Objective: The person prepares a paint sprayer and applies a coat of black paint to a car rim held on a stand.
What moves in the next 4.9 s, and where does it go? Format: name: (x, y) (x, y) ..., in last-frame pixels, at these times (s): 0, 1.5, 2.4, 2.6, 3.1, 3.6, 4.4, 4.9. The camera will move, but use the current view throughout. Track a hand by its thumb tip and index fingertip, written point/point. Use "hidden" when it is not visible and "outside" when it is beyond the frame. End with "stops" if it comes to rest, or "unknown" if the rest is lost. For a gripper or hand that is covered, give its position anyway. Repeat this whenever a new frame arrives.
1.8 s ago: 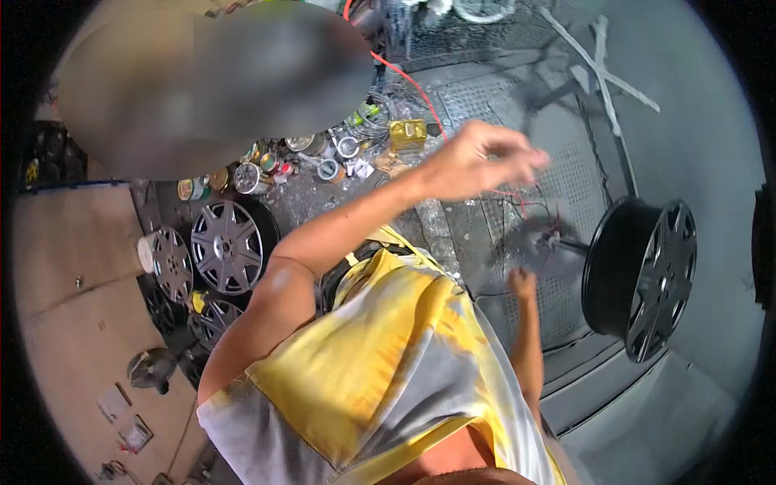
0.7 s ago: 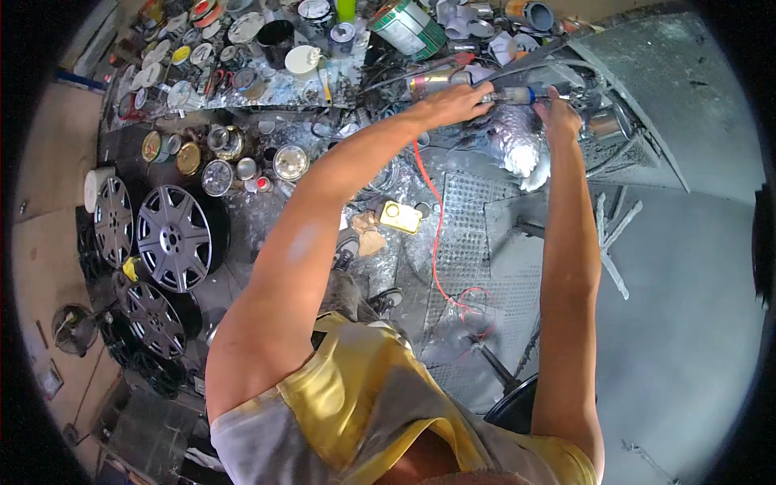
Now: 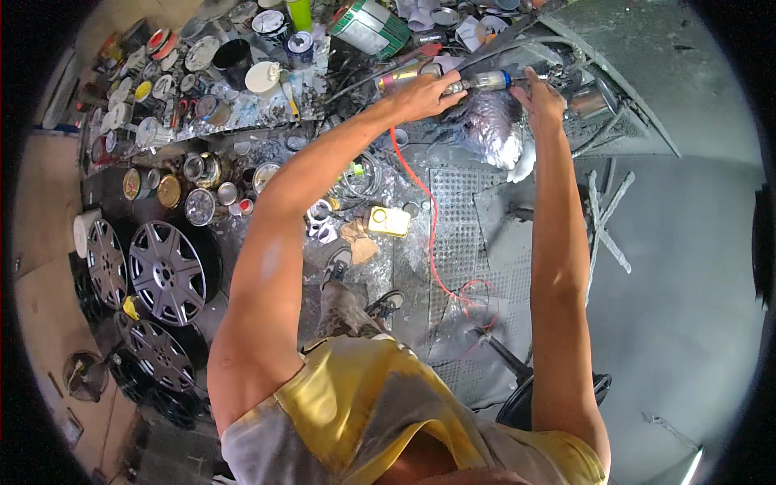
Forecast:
metal spray gun with red nozzle and paint cup: hidden (302, 174) (302, 174) (308, 173) (302, 179) (294, 180) (242, 252) (301, 264)
red air hose: (434, 218) (371, 297) (417, 260) (419, 258) (419, 259) (416, 262) (426, 301) (447, 347)
left hand: (465, 99)/(457, 83) (407, 228)/(410, 232) (309, 196)/(301, 199) (308, 191)/(304, 191) (303, 193)/(299, 191) (302, 190)/(300, 189) (311, 196)/(309, 198) (338, 207)/(350, 210)
right hand: (526, 68)/(529, 79) (405, 234)/(413, 215) (413, 278)/(420, 272) (417, 279)/(425, 274) (417, 279)/(424, 274) (413, 279)/(419, 273) (393, 294)/(396, 283) (402, 326)/(402, 311)

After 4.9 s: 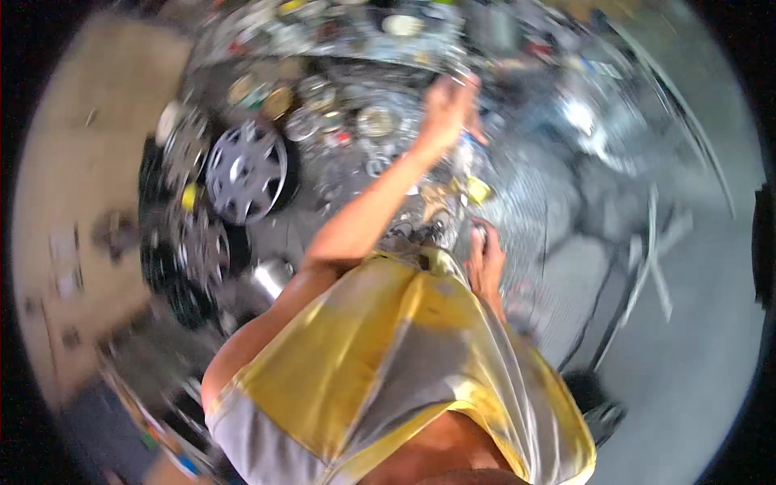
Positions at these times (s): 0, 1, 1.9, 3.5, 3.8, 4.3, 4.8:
black car rim: (597, 406) (597, 406) (597, 406) (597, 406) (597, 406) (597, 406) (559, 439)
metal spray gun with red nozzle and paint cup: (461, 67) (623, 232) (590, 455) outside outside outside (572, 484)
red air hose: (500, 288) (514, 402) (518, 477) (542, 456) (526, 460) (527, 455) (532, 446)
left hand: (475, 78)/(477, 94) (642, 264)/(618, 275) (557, 473)/(578, 456) (532, 443)/(544, 452) (537, 455)/(542, 464) (560, 435)/(566, 442) (597, 420)/(607, 424)
right hand: (474, 232)/(477, 223) (523, 336)/(514, 320) (577, 458)/(590, 461) (534, 465)/(529, 473) (534, 474)/(527, 478) (545, 471)/(541, 472) (558, 468)/(552, 468)

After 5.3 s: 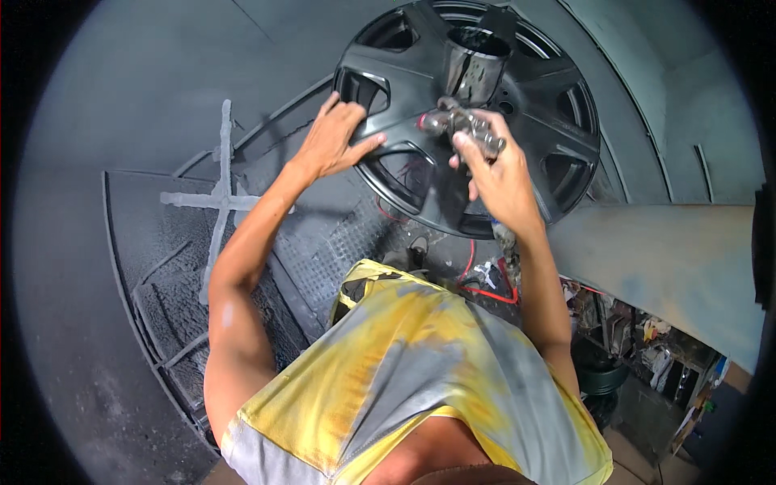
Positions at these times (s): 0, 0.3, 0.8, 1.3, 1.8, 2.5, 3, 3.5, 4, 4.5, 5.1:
black car rim: (467, 112) (475, 110) (477, 120) (469, 141) (474, 116) (477, 122) (477, 124) (468, 119) (473, 122) stops
metal spray gun with red nozzle and paint cup: (463, 124) (449, 193) (514, 215) (550, 214) (583, 279) (595, 281) (602, 294) (598, 293) (593, 295) stops
red air hose: (487, 295) (490, 303) (503, 341) (500, 360) (516, 372) (511, 365) (492, 302) stops
left hand: (383, 142)/(364, 119) (400, 207)/(403, 188) (489, 255)/(500, 226) (417, 151)/(398, 105) (347, 138)/(350, 141) (417, 213)/(425, 220) (393, 217)/(402, 220) (375, 173)/(385, 177) (376, 188)/(387, 191) (420, 213)/(429, 219) (372, 168)/(383, 175)
right hand: (461, 138)/(467, 121) (448, 214)/(453, 189) (511, 242)/(521, 211) (551, 240)/(559, 197) (577, 298)/(599, 269) (587, 292)/(599, 277) (594, 308)/(605, 293) (591, 308)/(602, 294) (585, 311)/(595, 296) (583, 312)/(592, 298) (581, 315)/(591, 301)

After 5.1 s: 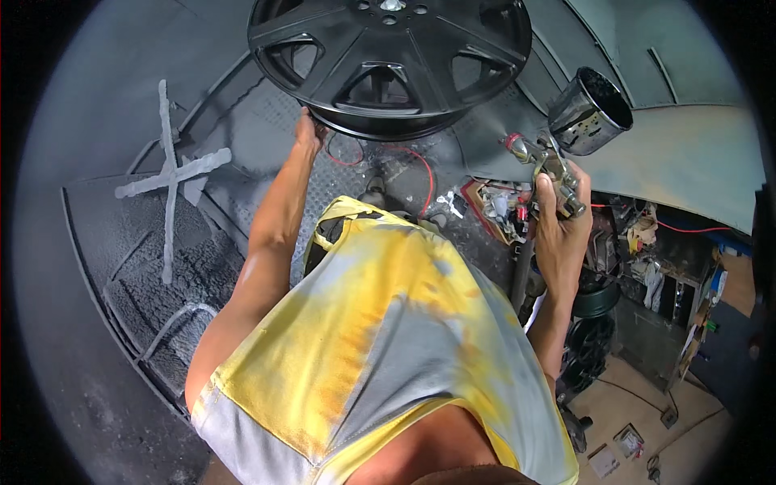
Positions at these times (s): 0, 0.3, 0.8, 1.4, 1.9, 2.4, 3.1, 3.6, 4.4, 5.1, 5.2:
black car rim: (390, 30) (392, 30) (395, 27) (397, 15) (392, 13) (397, 26) (398, 24) (386, 16) (380, 16) (394, 16) (385, 16)
metal spray gun with red nozzle and paint cup: (549, 162) (543, 165) (533, 174) (603, 99) (608, 21) outside outside outside outside (571, 0) outside
red air hose: (432, 187) (434, 183) (442, 179) (507, 256) (489, 195) (453, 143) (451, 154) (378, 100) (391, 127) (483, 227) (474, 235)
left hand: (307, 106)/(319, 110) (315, 115)/(328, 115) (340, 124)/(362, 118) (356, 133)/(389, 137) (404, 152)/(416, 162) (310, 128)/(316, 137) (273, 64)/(287, 62) (305, 106)/(319, 103) (293, 96)/(305, 95) (295, 103)/(305, 104) (282, 88)/(292, 88)
right hand: (541, 178)/(550, 166) (536, 180)/(547, 166) (527, 190)/(537, 171) (598, 102)/(601, 100) (599, 18)/(604, 31) outside outside outside outside outside/(560, 6) outside/(538, 7)

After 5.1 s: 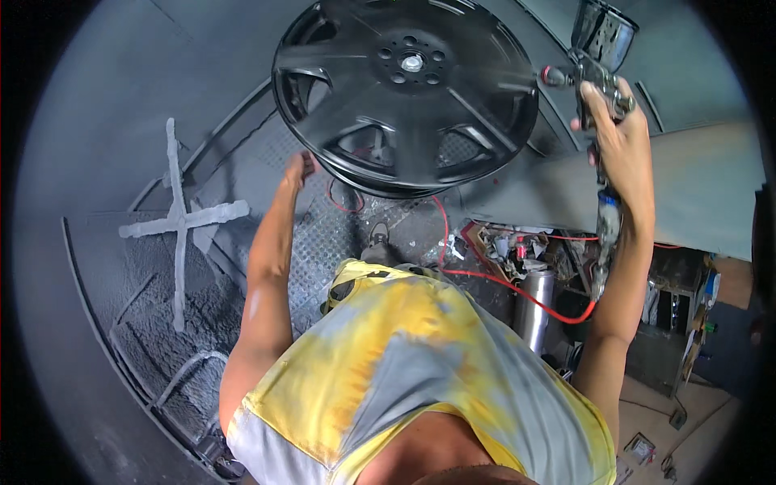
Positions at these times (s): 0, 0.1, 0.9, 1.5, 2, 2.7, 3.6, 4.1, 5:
black car rim: (409, 73) (402, 73) (404, 69) (408, 69) (399, 67) (395, 67) (389, 77) (384, 79) (391, 79)
metal spray gun with red nozzle and paint cup: (592, 82) (577, 90) (601, 118) (521, 100) (630, 112) (573, 264) (572, 226) (528, 260) (529, 258)
red air hose: (515, 289) (514, 300) (513, 320) (492, 280) (514, 307) (531, 368) (479, 255) (488, 267) (484, 267)
left hand: (303, 155)/(313, 156) (290, 139)/(300, 139) (318, 169)/(326, 172) (373, 202)/(381, 203) (326, 168)/(348, 163) (361, 180)/(386, 171) (303, 153)/(320, 154) (312, 165)/(333, 159) (350, 180)/(377, 171)
right hand: (582, 85)/(580, 85) (575, 96)/(567, 95) (598, 126)/(593, 117) outside (620, 111)/(621, 109) (562, 283)/(572, 253) (567, 244)/(576, 229) (522, 274)/(531, 253) (523, 275)/(531, 254)

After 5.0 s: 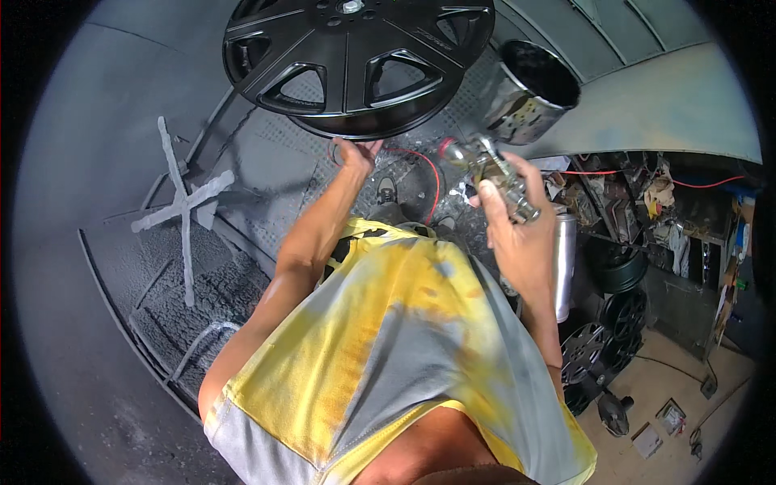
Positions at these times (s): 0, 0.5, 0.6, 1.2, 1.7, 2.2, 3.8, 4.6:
black car rim: (355, 30) (358, 27) (363, 25) (369, 25) (364, 27) (360, 21) (355, 24) (375, 37)
metal spray gun with red nozzle and paint cup: (492, 167) (501, 154) (513, 147) (554, 101) (581, 46) outside (585, 11) outside
red air hose: (436, 182) (433, 173) (429, 165) (468, 241) (483, 229) (488, 206) (519, 209) (442, 112)
left hand: (331, 133)/(360, 120) (323, 127)/(350, 120) (305, 118)/(326, 117) (306, 119)/(324, 120) (287, 117)/(300, 112) (299, 133)/(319, 119) (302, 136)/(324, 121) (239, 99)/(259, 99)
right hand: (485, 187)/(498, 164) (493, 173)/(508, 148) (503, 163)/(518, 140) (543, 112)/(558, 100) (573, 51)/(578, 49) outside (575, 14)/(579, 16) outside

